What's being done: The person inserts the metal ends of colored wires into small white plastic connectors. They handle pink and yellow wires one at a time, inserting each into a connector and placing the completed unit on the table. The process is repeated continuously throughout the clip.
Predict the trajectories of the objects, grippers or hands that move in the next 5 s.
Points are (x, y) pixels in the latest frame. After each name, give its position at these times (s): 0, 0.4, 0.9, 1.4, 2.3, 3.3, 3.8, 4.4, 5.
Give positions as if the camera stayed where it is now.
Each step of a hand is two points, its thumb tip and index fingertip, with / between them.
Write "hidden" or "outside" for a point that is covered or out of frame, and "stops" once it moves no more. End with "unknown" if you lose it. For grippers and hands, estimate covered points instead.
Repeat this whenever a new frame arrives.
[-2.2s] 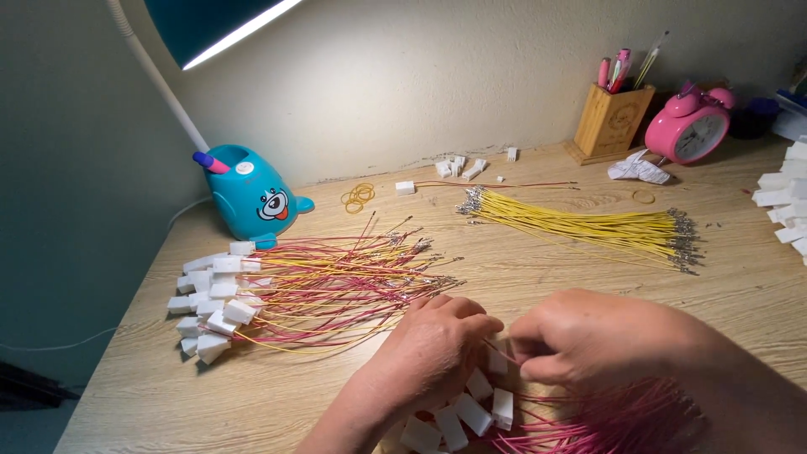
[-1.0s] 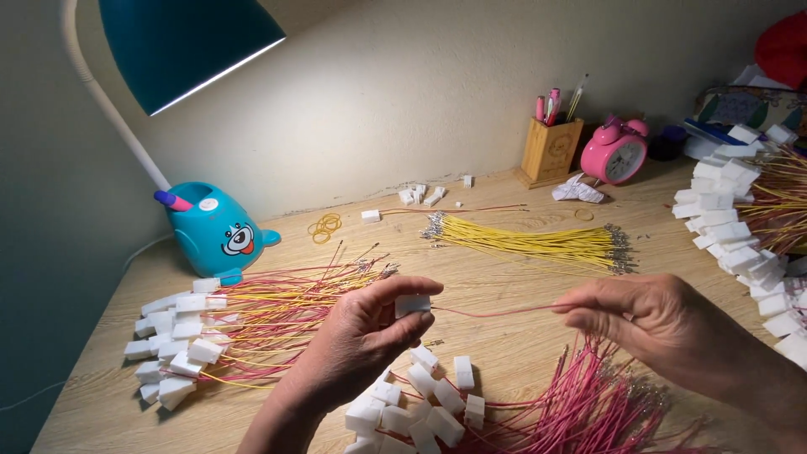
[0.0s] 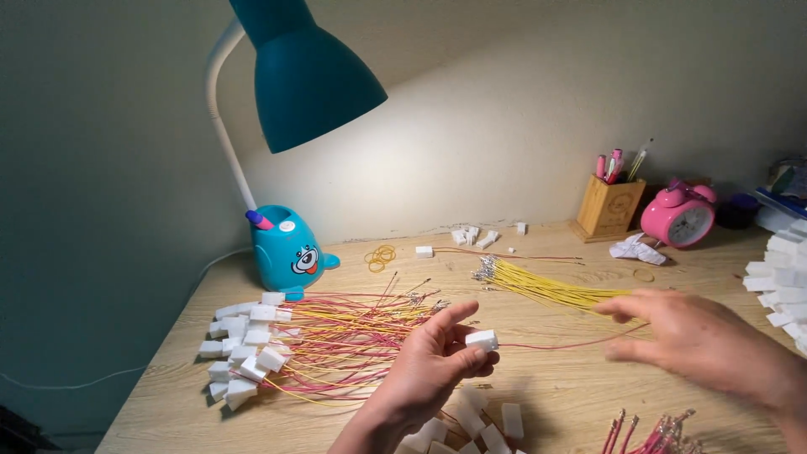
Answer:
white connector with pink wire: (482, 340) (481, 339) (487, 340) (491, 333) (463, 339) (476, 349) (485, 356) (485, 359) (481, 348)
yellow wire with metal ends: hidden hidden hidden hidden (607, 350) (565, 313) (553, 330) (582, 316) (564, 328)
left hand: (483, 351)/(475, 305) (486, 354)/(478, 330) (486, 346)/(489, 330) (476, 336)/(484, 315) (458, 342)/(464, 329) (469, 351)/(467, 313) (481, 355)/(491, 338) (482, 358)/(489, 342) (477, 348)/(483, 330)
right hand: (606, 353)/(598, 309) (491, 338)/(487, 351) (502, 342)/(495, 342) (506, 342)/(496, 329) (596, 354)/(601, 363) (539, 305)/(539, 312) (526, 335)/(522, 342) (556, 315)/(561, 328) (529, 328)/(530, 338)

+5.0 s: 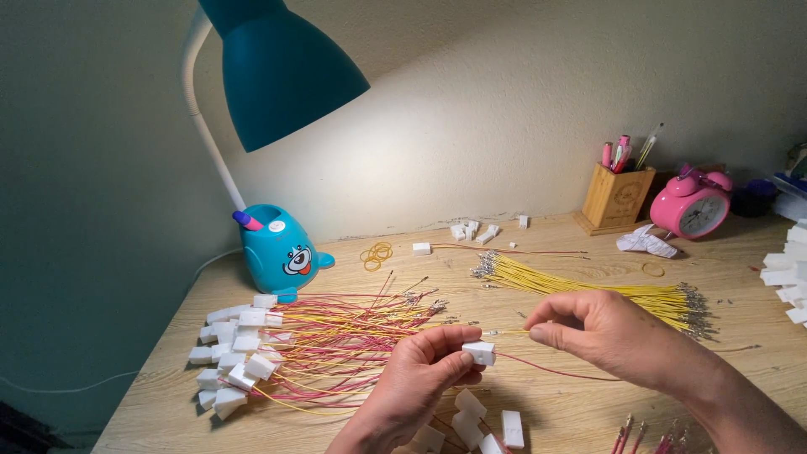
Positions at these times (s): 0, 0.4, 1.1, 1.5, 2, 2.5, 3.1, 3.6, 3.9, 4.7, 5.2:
white connector with pink wire: (479, 353) (484, 355) (483, 350) (487, 353) (486, 351) (487, 348) (486, 348) (357, 287) (265, 307) hidden hidden
yellow wire with metal ends: (567, 333) (571, 339) (574, 342) (568, 348) (561, 350) (561, 349) (560, 351) (482, 311) (364, 313) hidden hidden
left hand: (475, 353)/(482, 334) (477, 356)/(486, 338) (476, 354)/(481, 331) (481, 359)/(485, 336) (483, 357)/(485, 333) (483, 354)/(484, 330) (483, 355)/(487, 333) (348, 295)/(360, 272) (250, 308)/(276, 296) (460, 389)/(482, 368) (458, 420)/(469, 427)
right hand: (531, 333)/(531, 344) (533, 339)/(541, 356) (539, 347)/(546, 359) (511, 350)/(520, 361) (506, 348)/(512, 360) (507, 347)/(513, 359) (503, 346)/(505, 363) (563, 342)/(561, 375) (514, 353)/(508, 352) outside outside

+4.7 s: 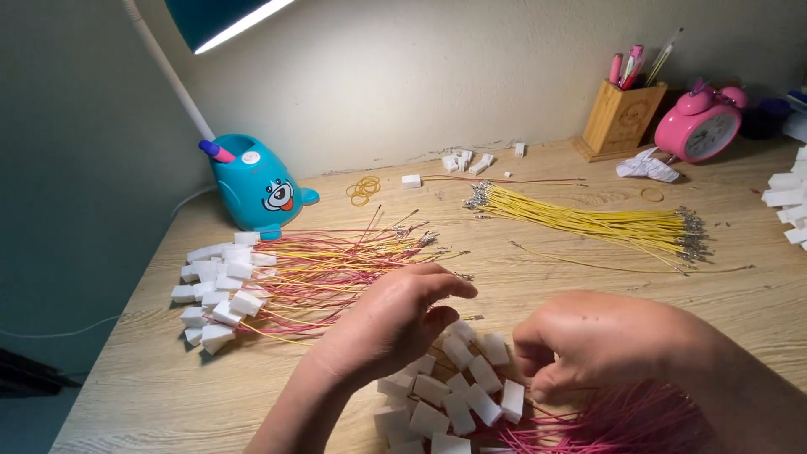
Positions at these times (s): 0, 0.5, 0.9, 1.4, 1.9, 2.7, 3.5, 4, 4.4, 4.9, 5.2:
white connector with pink wire: (462, 333) (463, 336) (458, 315) (471, 276) (444, 248) (486, 292) (487, 284) (485, 293) (486, 283) (486, 294) (481, 270)
yellow wire with metal ends: (612, 269) (612, 269) (612, 269) (612, 269) (612, 269) (612, 269) (564, 277) (560, 262) (567, 252) (562, 258) (579, 237)
left hand: (450, 315)/(472, 295) (447, 345)/(458, 351) (466, 317)/(480, 318) (472, 279)/(473, 261) (440, 258)/(441, 227) (471, 286)/(481, 273) (485, 279)/(482, 274) (479, 265)/(483, 286) (472, 266)/(481, 270) (481, 272)/(479, 280) (465, 264)/(477, 256)
right hand: (544, 397)/(545, 383) (542, 401)/(546, 387) (563, 354)/(567, 355) (604, 308)/(602, 311) (612, 263)/(616, 277) (560, 246)/(553, 242) (506, 275)/(527, 277) (508, 276)/(517, 279) (514, 267)/(521, 275) (507, 273)/(518, 276) (524, 255)/(529, 259)

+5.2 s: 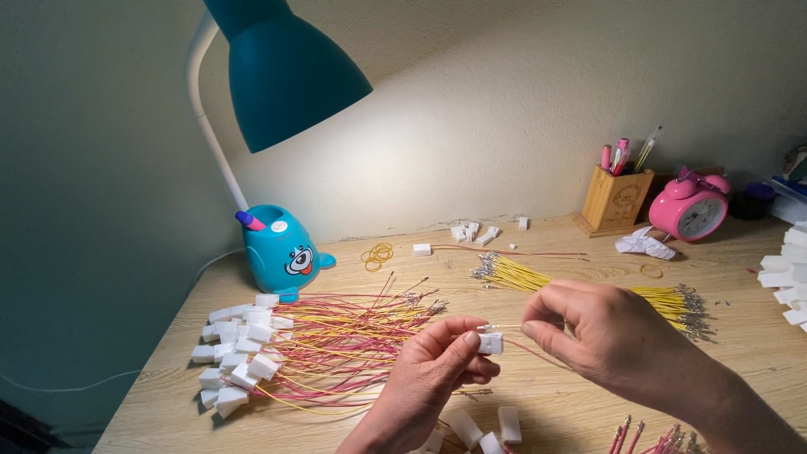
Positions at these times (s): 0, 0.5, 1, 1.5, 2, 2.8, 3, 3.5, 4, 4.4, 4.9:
white connector with pink wire: (489, 343) (481, 332) (479, 334) (484, 335) (486, 336) (484, 337) (484, 334) (481, 337) (482, 337) (483, 339) (434, 304)
yellow wire with metal ends: (567, 329) (585, 321) (584, 329) (574, 333) (570, 337) (562, 334) (560, 332) (554, 334) (556, 334) (553, 338) (533, 332)
left hand: (474, 337)/(485, 329) (472, 337)/(475, 312) (471, 339)/(477, 320) (475, 341)/(479, 321) (477, 343)/(483, 322) (474, 340)/(483, 324) (473, 339)/(480, 319) (475, 342)/(480, 325) (471, 344)/(478, 325) (473, 345)/(481, 329) (423, 315)/(434, 295)
right hand: (529, 331)/(534, 335) (550, 325)/(556, 336) (550, 333)/(559, 341) (540, 335)/(547, 344) (525, 336)/(529, 346) (517, 336)/(523, 349) (514, 334)/(525, 344) (514, 337)/(520, 345) (512, 338)/(519, 347) (506, 338)/(515, 349) (510, 336)/(514, 361)

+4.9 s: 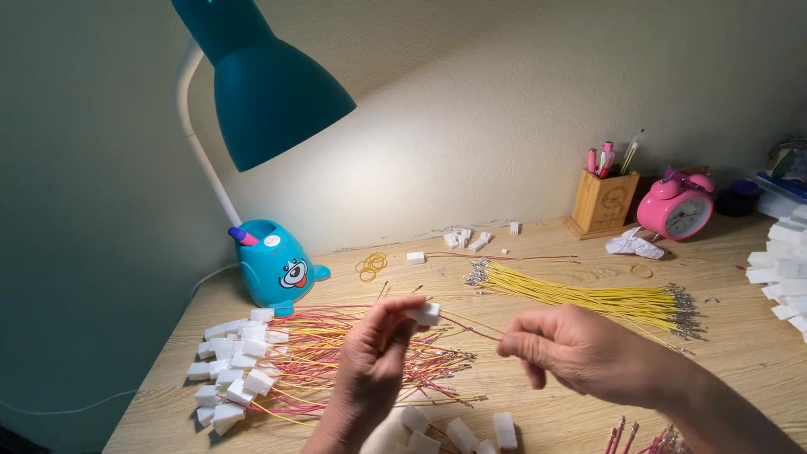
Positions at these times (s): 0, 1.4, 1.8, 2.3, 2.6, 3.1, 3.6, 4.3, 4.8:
white connector with pink wire: hidden (462, 438) (456, 415) (456, 353) (457, 343) (484, 357) (485, 354) (480, 371) (477, 367)
left hand: (415, 325)/(425, 304) (438, 392)/(448, 379) (461, 396)/(470, 367) (471, 367)/(472, 337) (466, 358)/(466, 332) (491, 375)/(492, 340) (474, 358)/(481, 335) (478, 371)/(483, 351) (476, 368)/(481, 349)
right hand: (502, 343)/(506, 367) outside (552, 400)/(576, 404) (579, 307)/(581, 313) (596, 303)/(592, 311) (522, 345)/(539, 368) (528, 348)/(537, 359) (507, 302)/(506, 299) (496, 287)/(503, 296)

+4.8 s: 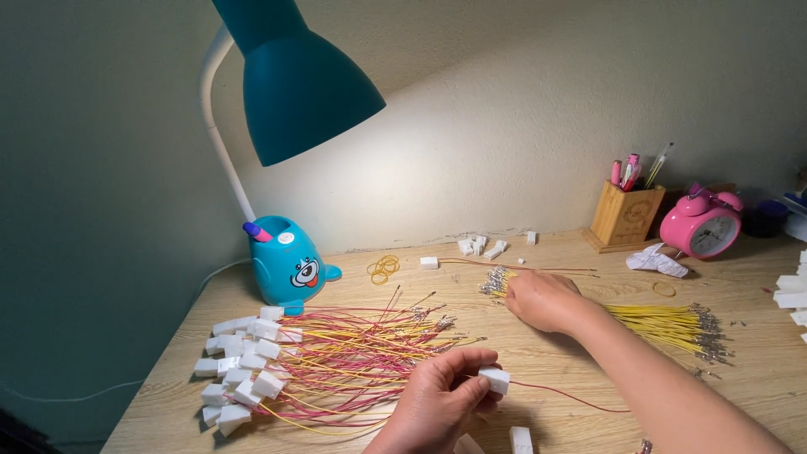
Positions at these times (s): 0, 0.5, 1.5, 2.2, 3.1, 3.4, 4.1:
yellow wire with metal ends: hidden (586, 356) (590, 360) (602, 361) (587, 376) (580, 383) (582, 375)
left hand: (492, 381)/(497, 360) (501, 372)/(503, 361) (497, 368)/(501, 359) (485, 367)/(491, 340) (497, 375)/(499, 348) (503, 376)/(504, 349) (501, 378)/(506, 350)
right hand: (512, 297)/(519, 307) (530, 348)/(536, 351) (552, 364)/(558, 371) (565, 365)/(574, 375) (526, 370)/(533, 381) (527, 376)/(531, 383) (521, 367)/(524, 378)

